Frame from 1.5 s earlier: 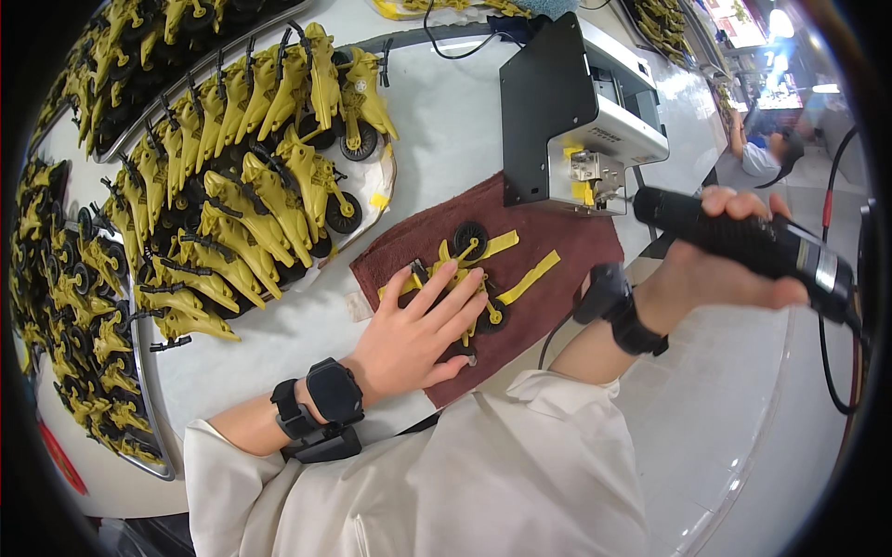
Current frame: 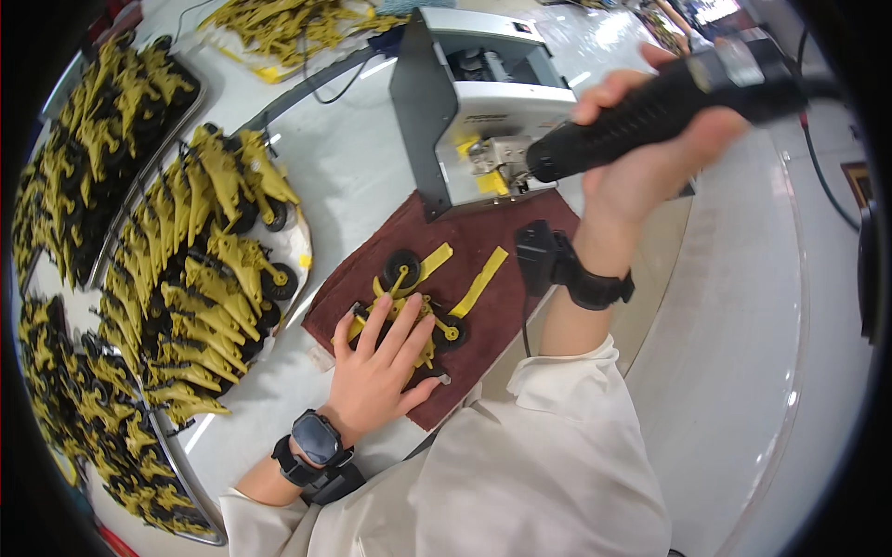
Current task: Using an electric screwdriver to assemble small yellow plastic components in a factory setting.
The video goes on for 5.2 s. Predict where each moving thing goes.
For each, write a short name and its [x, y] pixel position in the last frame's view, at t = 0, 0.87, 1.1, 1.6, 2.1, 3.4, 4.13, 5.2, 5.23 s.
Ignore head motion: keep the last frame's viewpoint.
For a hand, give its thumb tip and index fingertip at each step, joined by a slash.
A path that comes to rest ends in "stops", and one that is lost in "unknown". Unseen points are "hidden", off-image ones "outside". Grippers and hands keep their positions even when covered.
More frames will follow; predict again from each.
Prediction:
black electric screwdriver: [662, 109] [575, 231] [533, 209] [505, 224] [647, 121] [591, 351] [682, 246] [532, 387] [535, 396]
right hand: [753, 132]/[631, 51] [665, 299]/[512, 152] [592, 263]/[468, 144] [593, 327]/[466, 179] [728, 131]/[637, 65] [640, 447]/[587, 300] [783, 331]/[704, 166] [565, 468]/[481, 352] [572, 475]/[492, 357]

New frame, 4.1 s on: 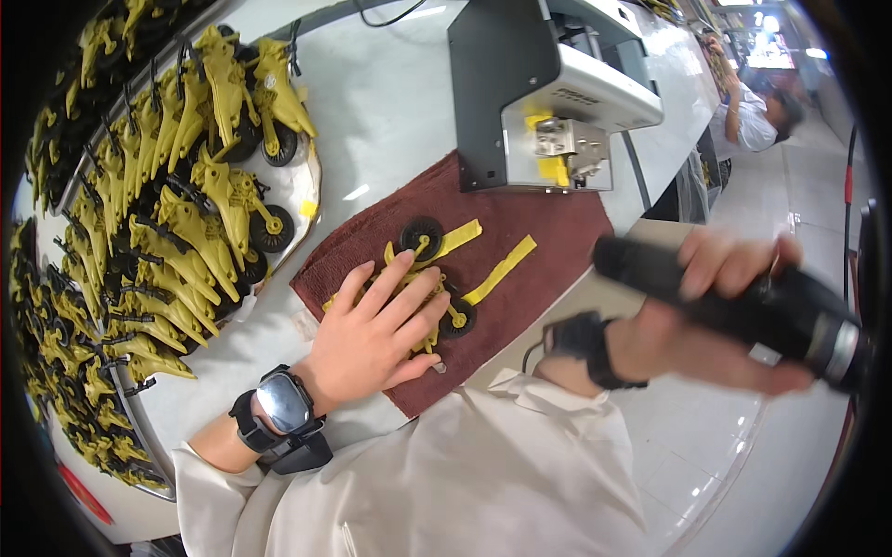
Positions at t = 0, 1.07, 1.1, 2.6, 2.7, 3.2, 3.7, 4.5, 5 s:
black electric screwdriver: [732, 299] [561, 419] [563, 429] [615, 253] [635, 248] [640, 254] [646, 274] [688, 357] [617, 323]
yellow toy motorcycle: [414, 290] [401, 293] [405, 293] [70, 438] [70, 421] hidden hidden hidden hidden
yellow toy motorcycle: [226, 86] [226, 86] [226, 86] [226, 86] [226, 86] [273, 204] [414, 417] [418, 286] [413, 293]
left hand: [431, 357]/[441, 299] [420, 353]/[437, 294] [420, 353]/[437, 295] [83, 431]/[60, 421] [96, 432]/[69, 417] [232, 157]/[244, 5] [419, 383]/[453, 345] [439, 359]/[449, 299] [436, 360]/[448, 299]
right hand: [793, 407]/[775, 230] [571, 498]/[517, 376] [577, 506]/[530, 385] [631, 231]/[619, 208] [636, 226]/[631, 194] [616, 248]/[642, 193] [630, 264]/[654, 218] [700, 415]/[724, 254] [592, 361]/[594, 219]

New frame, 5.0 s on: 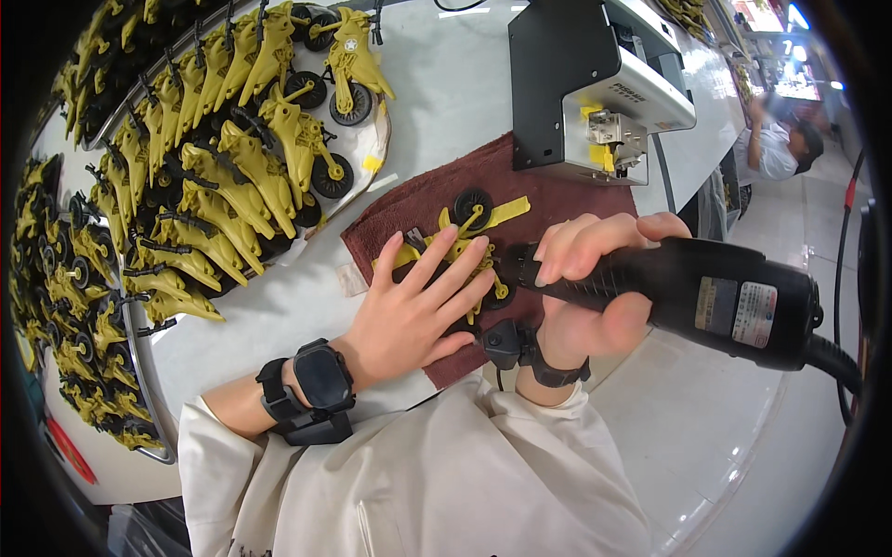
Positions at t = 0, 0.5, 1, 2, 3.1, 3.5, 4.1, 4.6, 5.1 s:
black electric screwdriver: [669, 290] [688, 315] [721, 304] [631, 293] [725, 293] [759, 199] [679, 244] [656, 183] [770, 241]
right hand: [650, 319]/[650, 198] [688, 353]/[712, 249] [751, 338]/[767, 211] [561, 349]/[656, 233] [757, 328]/[763, 211] [792, 187]/[786, 156] [677, 276]/[681, 153] [599, 179]/[630, 115] [797, 223]/[800, 190]

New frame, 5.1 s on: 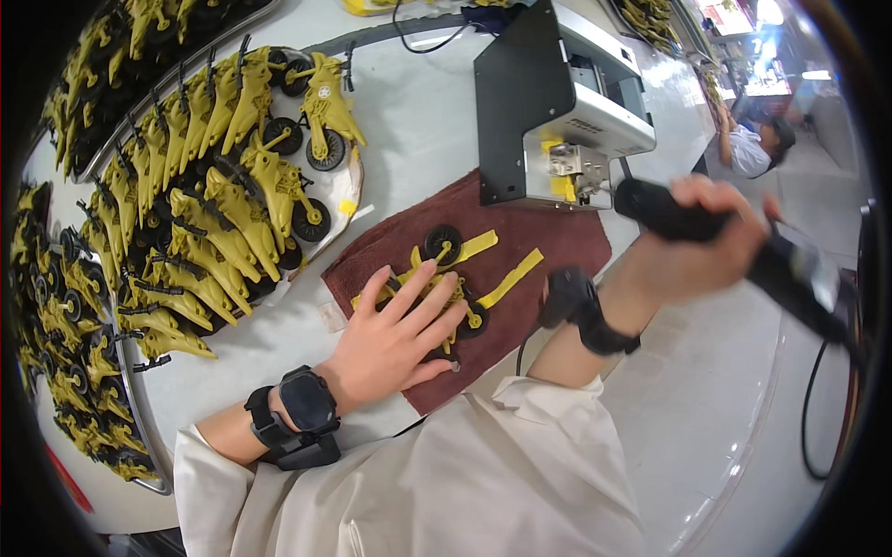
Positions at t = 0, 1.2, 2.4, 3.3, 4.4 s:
black electric screwdriver: [732, 251] [609, 371] [564, 421] [641, 289] [742, 288]
yellow toy motorcycle: [432, 295] [431, 292] [428, 294] [58, 372] hidden
yellow toy motorcycle: [279, 188] [279, 188] [279, 188] [279, 188] [490, 347]
left hand: [448, 364]/[466, 304] [442, 364]/[463, 306] [441, 364]/[463, 303] [96, 386]/[44, 368] [444, 389]/[505, 311]
right hand: [757, 230]/[762, 196] [533, 384]/[604, 318] [514, 455]/[567, 366] [640, 269]/[653, 240] [757, 277]/[765, 231]

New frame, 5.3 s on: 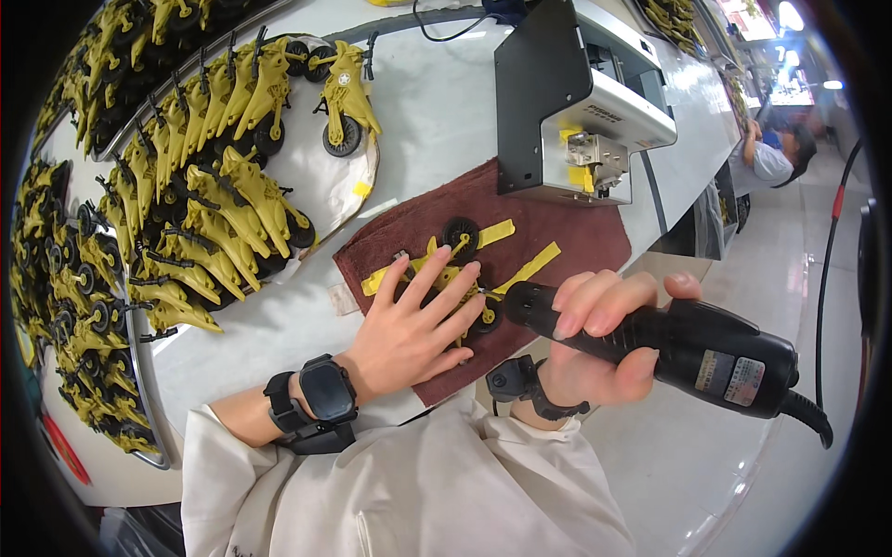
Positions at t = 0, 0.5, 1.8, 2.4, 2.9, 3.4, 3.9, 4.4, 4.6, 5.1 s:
black electric screwdriver: [655, 341] [627, 302] [674, 325] [595, 302] [750, 271] [664, 301] [613, 223] [742, 282] [743, 205] [736, 305]
right hand: [650, 371]/[680, 261] [583, 314]/[627, 234] [695, 342]/[711, 233] [506, 309]/[575, 217] [778, 255]/[784, 213] [678, 308]/[691, 219] [580, 226]/[595, 143] [772, 288]/[785, 216] [757, 174]/[765, 156] [763, 307]/[777, 239]

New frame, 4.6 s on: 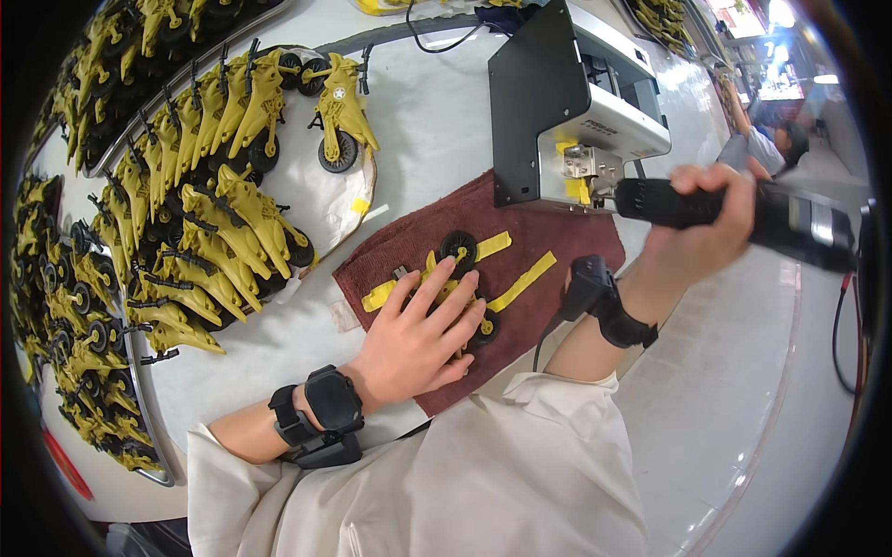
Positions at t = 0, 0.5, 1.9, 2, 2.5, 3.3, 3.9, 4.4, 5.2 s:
black electric screwdriver: [736, 213] [729, 311] [626, 364] [701, 316] [684, 362] [585, 432] [665, 312] [664, 319] [633, 356]
yellow toy motorcycle: [445, 297] [446, 294] [440, 294] [446, 294] [448, 298] [447, 287] [498, 476] [72, 335] hidden
left hand: [465, 357]/[480, 307] [460, 355]/[474, 304] [459, 357]/[477, 304] [464, 357]/[482, 305] [467, 358]/[483, 305] [458, 354]/[472, 300] [489, 489]/[447, 445] [83, 330]/[69, 321] [348, 151]/[352, 81]
right hand: [750, 184]/[758, 163] [756, 314]/[769, 246] [583, 386]/[629, 318] [724, 320]/[732, 253] [664, 382]/[710, 279] [520, 430]/[577, 374] [736, 319]/[734, 274] [696, 308]/[698, 269] [614, 338]/[664, 317]

